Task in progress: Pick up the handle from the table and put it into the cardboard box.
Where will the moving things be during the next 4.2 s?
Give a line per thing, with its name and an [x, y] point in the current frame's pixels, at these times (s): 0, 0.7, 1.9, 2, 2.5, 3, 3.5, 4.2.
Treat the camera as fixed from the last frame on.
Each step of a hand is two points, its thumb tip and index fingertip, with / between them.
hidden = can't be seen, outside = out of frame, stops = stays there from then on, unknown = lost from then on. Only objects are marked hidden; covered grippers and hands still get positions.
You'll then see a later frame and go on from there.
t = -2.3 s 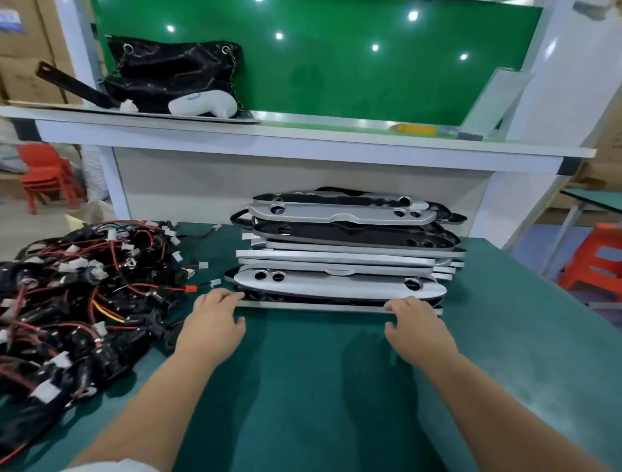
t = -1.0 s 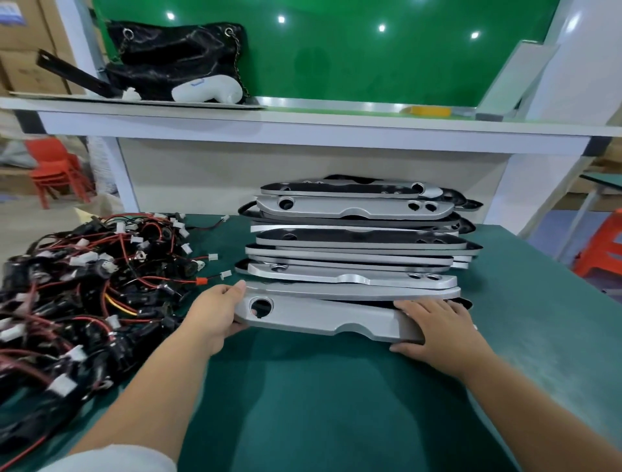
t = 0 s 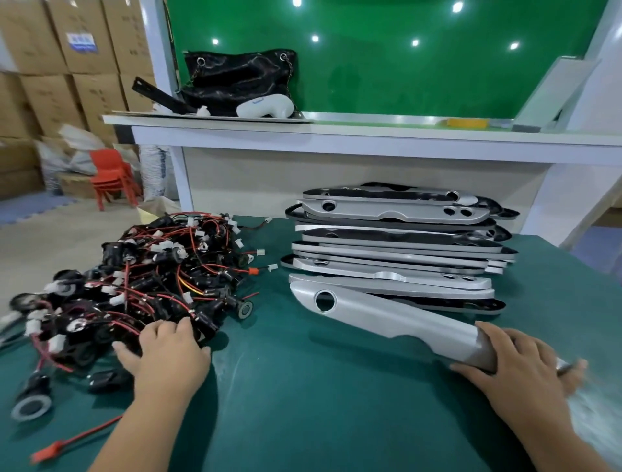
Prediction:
silver plastic handle: [428, 329] [434, 308] [417, 308] [419, 309] [415, 311] [448, 323] stops
round push button with wires: hidden [242, 241] [309, 277] [313, 278] [324, 278] [348, 291] [346, 295] [344, 298]
left hand: [206, 335]/[184, 310] [258, 244]/[250, 222] [324, 288]/[319, 266] [337, 287]/[326, 265] [322, 281]/[318, 268] [345, 295]/[343, 275] [343, 294]/[340, 276] [351, 293]/[337, 287]
right hand: [449, 360]/[476, 323] [458, 345]/[490, 317] [446, 349]/[477, 313] [457, 350]/[481, 313] [455, 358]/[472, 309] [344, 304]/[362, 283] [358, 299]/[347, 272] [344, 299]/[361, 282]

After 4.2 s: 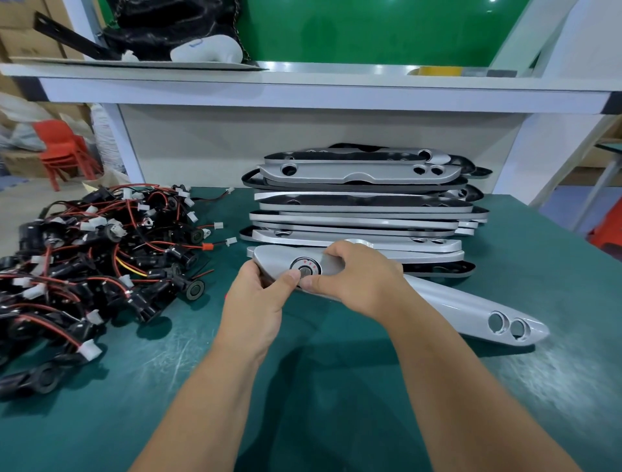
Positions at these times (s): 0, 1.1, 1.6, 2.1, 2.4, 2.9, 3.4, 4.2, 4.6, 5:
silver plastic handle: [413, 295] [359, 290] outside hidden hidden hidden hidden hidden hidden hidden
silver plastic handle: hidden [378, 273] [378, 273] [378, 273] [378, 273] [378, 273] [378, 273] [353, 263] [337, 255] [430, 260]
round push button with wires: [305, 271] [271, 279] [530, 332] outside outside hidden hidden hidden hidden hidden
left hand: [302, 266]/[291, 260] [264, 277]/[248, 259] [497, 311]/[549, 315] outside outside outside [244, 311]/[254, 297] [251, 318]/[257, 306] [242, 289]/[228, 270] [281, 312]/[275, 288]
right hand: [297, 273]/[320, 252] [439, 331]/[462, 287] outside unknown

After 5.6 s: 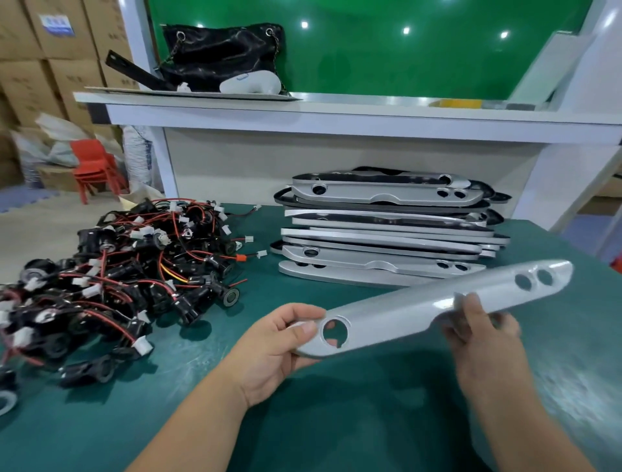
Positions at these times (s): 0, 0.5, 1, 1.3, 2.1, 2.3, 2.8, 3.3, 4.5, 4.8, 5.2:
silver plastic handle: [432, 305] [393, 336] [426, 315] [432, 307] [421, 312] [413, 319] [409, 319] [403, 312] [381, 323] [383, 324] [389, 321]
round push button with wires: hidden hidden [188, 303] [164, 269] [273, 281] [266, 280] [272, 285] [276, 299] [265, 298] [275, 295] [286, 292]
left hand: [319, 330]/[323, 317] [271, 293]/[286, 287] [213, 313]/[203, 298] [199, 267]/[187, 266] [281, 296]/[279, 265] [276, 289]/[273, 263] [286, 298]/[280, 268] [296, 305]/[256, 269] [295, 306]/[297, 280] [289, 286]/[292, 266] [289, 286]/[276, 268]
right hand: [469, 291]/[475, 298] [419, 367]/[425, 305] [430, 339]/[455, 302] [435, 333]/[462, 303] [426, 339]/[449, 303] [419, 346]/[437, 308] [416, 347]/[434, 306] [416, 349]/[435, 308] [398, 363]/[409, 314] [403, 365]/[412, 312] [391, 345]/[401, 292]

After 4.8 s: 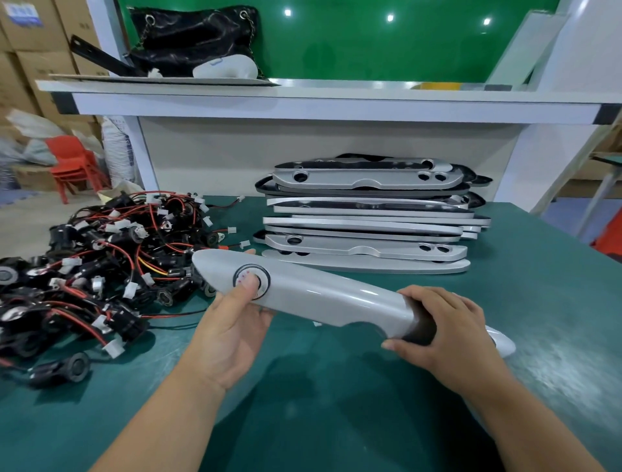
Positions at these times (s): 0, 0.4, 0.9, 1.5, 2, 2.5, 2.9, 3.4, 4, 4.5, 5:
silver plastic handle: [358, 304] [363, 300] [393, 300] [404, 309] [420, 314] [426, 318] [430, 321] [395, 322] [380, 340] [598, 408] hidden
round push button with wires: [251, 281] [262, 278] [294, 278] [303, 291] [311, 296] [315, 298] [313, 300] [291, 293] [268, 299] [420, 340] hidden
left hand: [263, 271]/[268, 252] [264, 271]/[252, 254] [278, 276]/[286, 261] [295, 290]/[296, 278] [302, 294]/[306, 284] [308, 300]/[309, 293] [306, 299]/[307, 294] [299, 298]/[257, 264] [261, 297]/[243, 267] [363, 302]/[383, 289] unknown
right hand: [382, 345]/[392, 294] [369, 325]/[379, 273] [287, 292]/[299, 269] [308, 295]/[327, 269] [304, 312]/[339, 277] [311, 311]/[344, 275] [304, 310]/[345, 282] [349, 339]/[374, 294] [376, 369]/[398, 317] outside unknown

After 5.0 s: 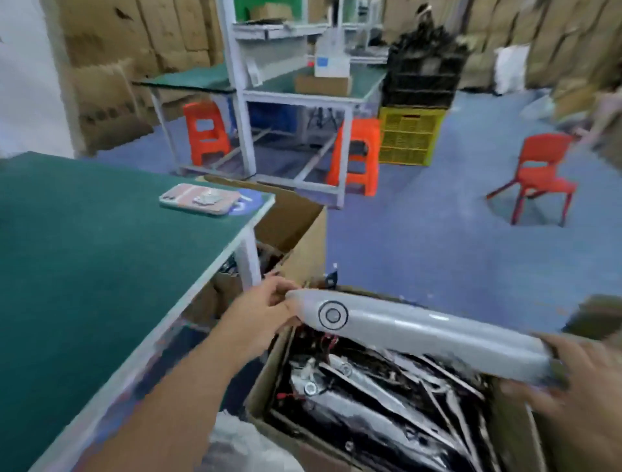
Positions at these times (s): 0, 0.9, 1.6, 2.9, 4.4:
silver plastic handle: [428, 334] [346, 425] hidden hidden hidden
round push button with wires: [332, 314] [281, 405] hidden hidden hidden
left hand: [300, 297]/[302, 293] [206, 353]/[221, 346] unknown
right hand: [494, 371]/[514, 331] [336, 364]/[341, 321] outside outside outside

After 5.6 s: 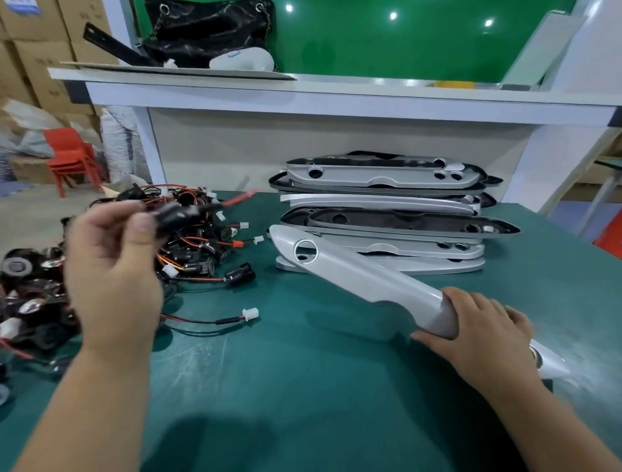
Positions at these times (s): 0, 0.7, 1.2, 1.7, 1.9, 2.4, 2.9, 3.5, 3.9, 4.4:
silver plastic handle: [403, 292] [395, 297] [389, 303] [376, 308] [380, 310] [417, 318] [422, 319] [441, 325] [442, 329] [411, 323]
round push button with wires: [173, 219] [212, 260] [274, 274] [271, 280] [275, 279] [311, 290] [318, 294] [327, 300] [322, 303] [301, 295]
left hand: [137, 210]/[136, 203] [228, 248]/[226, 242] [278, 269]/[284, 253] [268, 264]/[247, 251] [267, 268]/[259, 258] [292, 280]/[295, 269] [308, 281]/[297, 270] [319, 284]/[304, 279] [311, 288]/[301, 287] [293, 280]/[285, 279]
right hand: [409, 327]/[438, 295] [402, 334]/[429, 299] [397, 343]/[425, 303] [390, 348]/[409, 302] [380, 339]/[393, 286] [301, 303]/[306, 276] [316, 311]/[327, 289] [331, 295]/[353, 287] [330, 322]/[350, 280] [501, 382]/[521, 339]

